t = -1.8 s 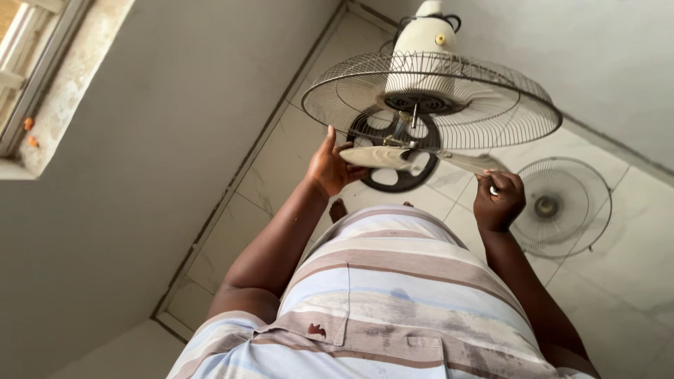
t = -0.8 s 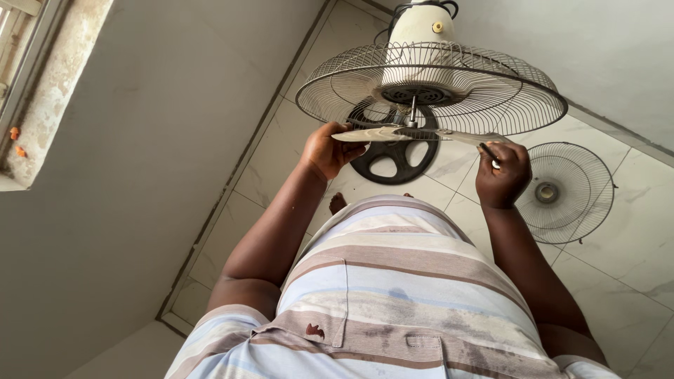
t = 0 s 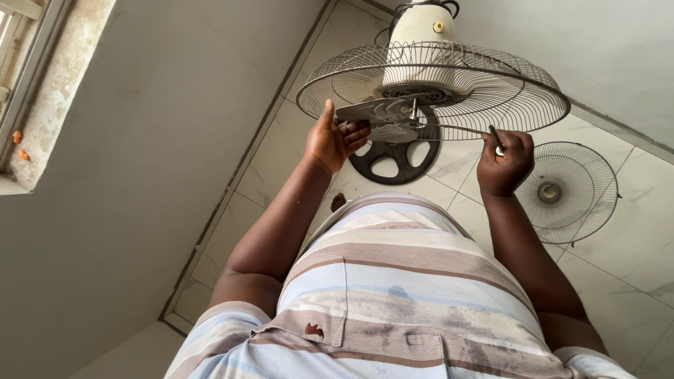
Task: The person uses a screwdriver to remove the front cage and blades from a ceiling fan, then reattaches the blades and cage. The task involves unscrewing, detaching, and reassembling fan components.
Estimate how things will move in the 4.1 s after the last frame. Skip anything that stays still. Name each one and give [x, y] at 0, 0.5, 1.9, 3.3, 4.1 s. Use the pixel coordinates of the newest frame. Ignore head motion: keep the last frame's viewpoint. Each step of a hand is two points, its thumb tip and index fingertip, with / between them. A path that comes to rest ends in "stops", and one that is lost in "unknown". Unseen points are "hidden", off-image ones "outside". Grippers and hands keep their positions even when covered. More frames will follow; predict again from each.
grey three-blade fan propeller: [409, 123] [402, 122] [402, 115] [397, 115] [400, 108]
stars-and-stripes handled screwdriver: [498, 147] [493, 142] [484, 92] [482, 99] [509, 137]
left hand: [327, 104]/[353, 116] [396, 135]/[398, 136] [404, 123]/[407, 128] [403, 114]/[404, 120] [395, 114]/[378, 81]
right hand: [486, 131]/[498, 135] [478, 127]/[489, 132] [461, 77]/[473, 67] [458, 84]/[472, 75] [487, 115]/[499, 99]

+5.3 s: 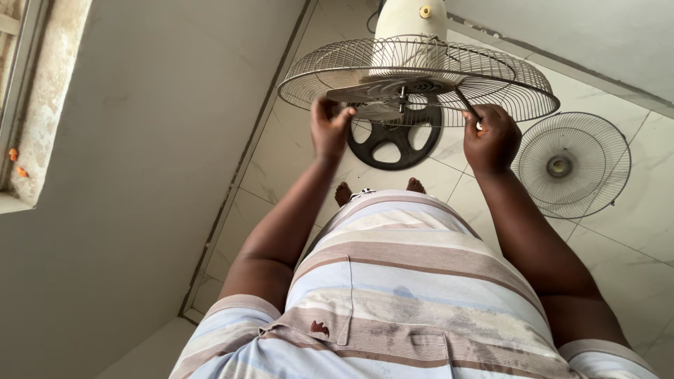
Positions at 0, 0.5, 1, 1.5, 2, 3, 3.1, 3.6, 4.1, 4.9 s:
stars-and-stripes handled screwdriver: [475, 117] [474, 118] [478, 121] [482, 141] [489, 159] [490, 148] [502, 160] [498, 143] [514, 145] [513, 124]
left hand: [359, 110]/[340, 100] [406, 124]/[384, 105] [398, 118]/[394, 111] [397, 116]/[393, 110] [398, 116]/[402, 97] [377, 124]/[369, 105] [385, 126]/[381, 104] [402, 132]/[402, 99] [395, 140]/[400, 122] [397, 135]/[404, 106]
right hand: [468, 111]/[472, 114] [459, 114]/[466, 118] [460, 118]/[466, 123] [463, 131]/[472, 122] [466, 142]/[485, 122] [475, 135]/[494, 117] [493, 140]/[504, 126] [475, 129]/[507, 96] [490, 128]/[523, 102] [486, 115]/[518, 87]

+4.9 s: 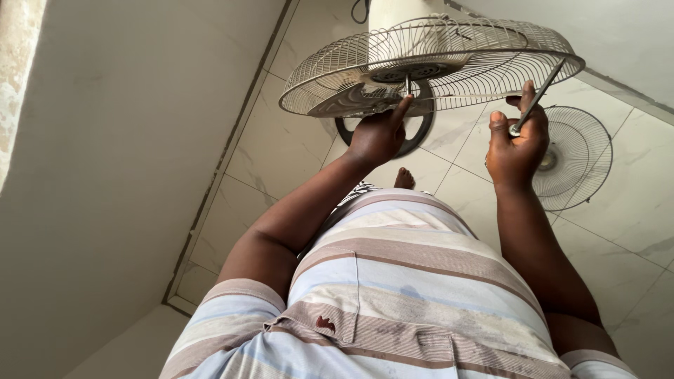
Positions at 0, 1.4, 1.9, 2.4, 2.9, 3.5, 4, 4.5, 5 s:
grey three-blade fan propeller: [402, 103] [469, 7] stops
stars-and-stripes handled screwdriver: [520, 123] [592, 263] [589, 209] [653, 188] [605, 151] [551, 156] [535, 151] [536, 142] [594, 128]
left hand: [399, 129]/[407, 99] [580, 273]/[592, 258] [582, 221]/[581, 211] [641, 200]/[636, 193] [613, 161]/[600, 164] [558, 157]/[553, 161] [541, 154]/[536, 158] [542, 145]/[538, 150] [606, 133]/[600, 136]
right hand: [493, 113]/[528, 85] [584, 260]/[588, 262] [625, 241]/[630, 233] [646, 220]/[644, 214] [666, 184]/[662, 183] [583, 150]/[580, 152] [543, 143]/[544, 140] [536, 148]/[537, 149] [605, 126]/[603, 125]

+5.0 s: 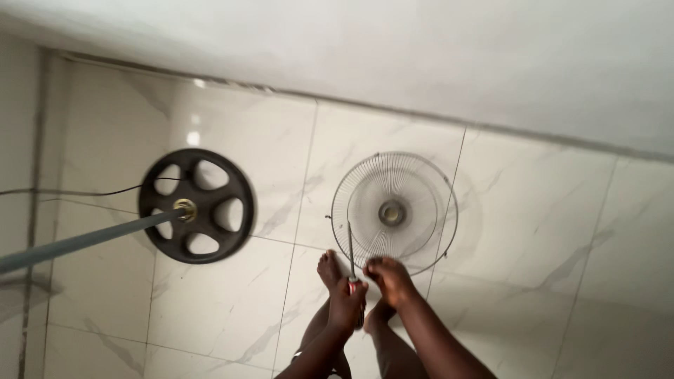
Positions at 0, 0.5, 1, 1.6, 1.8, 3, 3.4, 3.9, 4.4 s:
stars-and-stripes handled screwdriver: [353, 276] outside outside outside outside hidden hidden hidden hidden
left hand: [365, 283]/[362, 286] outside outside outside outside unknown
right hand: [372, 264]/[370, 262] [382, 364]/[389, 325] outside outside outside unknown

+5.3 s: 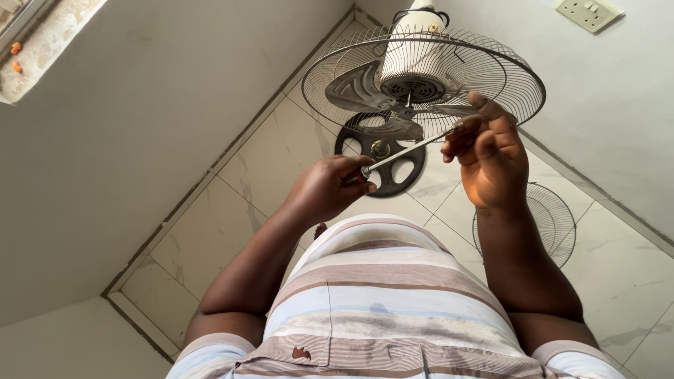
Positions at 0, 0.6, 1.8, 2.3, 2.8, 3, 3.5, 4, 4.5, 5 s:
grey three-blade fan propeller: [406, 111] [406, 111] [386, 130] [384, 146] [380, 146] [381, 146] stops
stars-and-stripes handled screwdriver: [377, 165] [399, 152] [479, 173] [443, 187] [421, 172] [419, 167] [424, 164] [419, 155] [413, 152] [413, 149]
small metal screw: [457, 127] [418, 68] [399, 121] [381, 136] [368, 134] [370, 134] stops
left hand: [375, 190]/[371, 161] [400, 174]/[413, 150] [375, 148]/[369, 139] [379, 156]/[375, 139] [384, 153]/[385, 135] [387, 155]/[390, 138] [389, 155]/[393, 143] [389, 158]/[394, 145] stops
right hand: [493, 138]/[474, 102] [466, 155]/[417, 137] [502, 202]/[520, 189] [459, 217]/[485, 211] [440, 204]/[464, 183] [436, 199]/[460, 187] [445, 195]/[465, 182] [452, 178]/[450, 158] [418, 181]/[452, 150] [427, 159]/[467, 171]

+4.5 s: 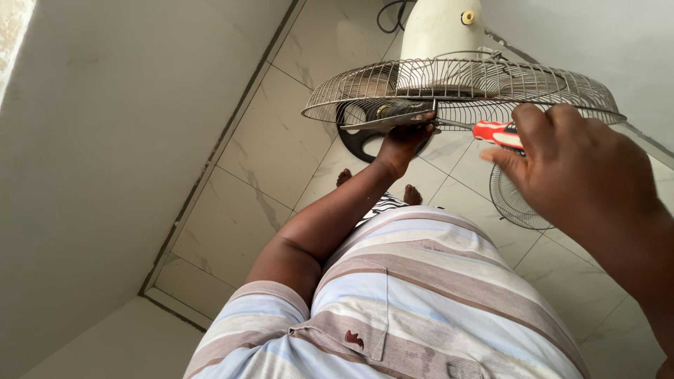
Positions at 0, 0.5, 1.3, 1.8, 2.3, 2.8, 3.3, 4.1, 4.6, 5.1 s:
left hand: [430, 129]/[433, 116] [427, 127]/[430, 119] [423, 124]/[423, 117] stops
right hand: [494, 163]/[537, 122] [503, 137]/[559, 144] [489, 155]/[550, 153] [501, 173]/[500, 137] [487, 143]/[536, 137] [507, 147]/[561, 146] [506, 170]/[542, 128] [509, 165]/[565, 167] [513, 165]/[539, 128] [496, 166]/[524, 121]

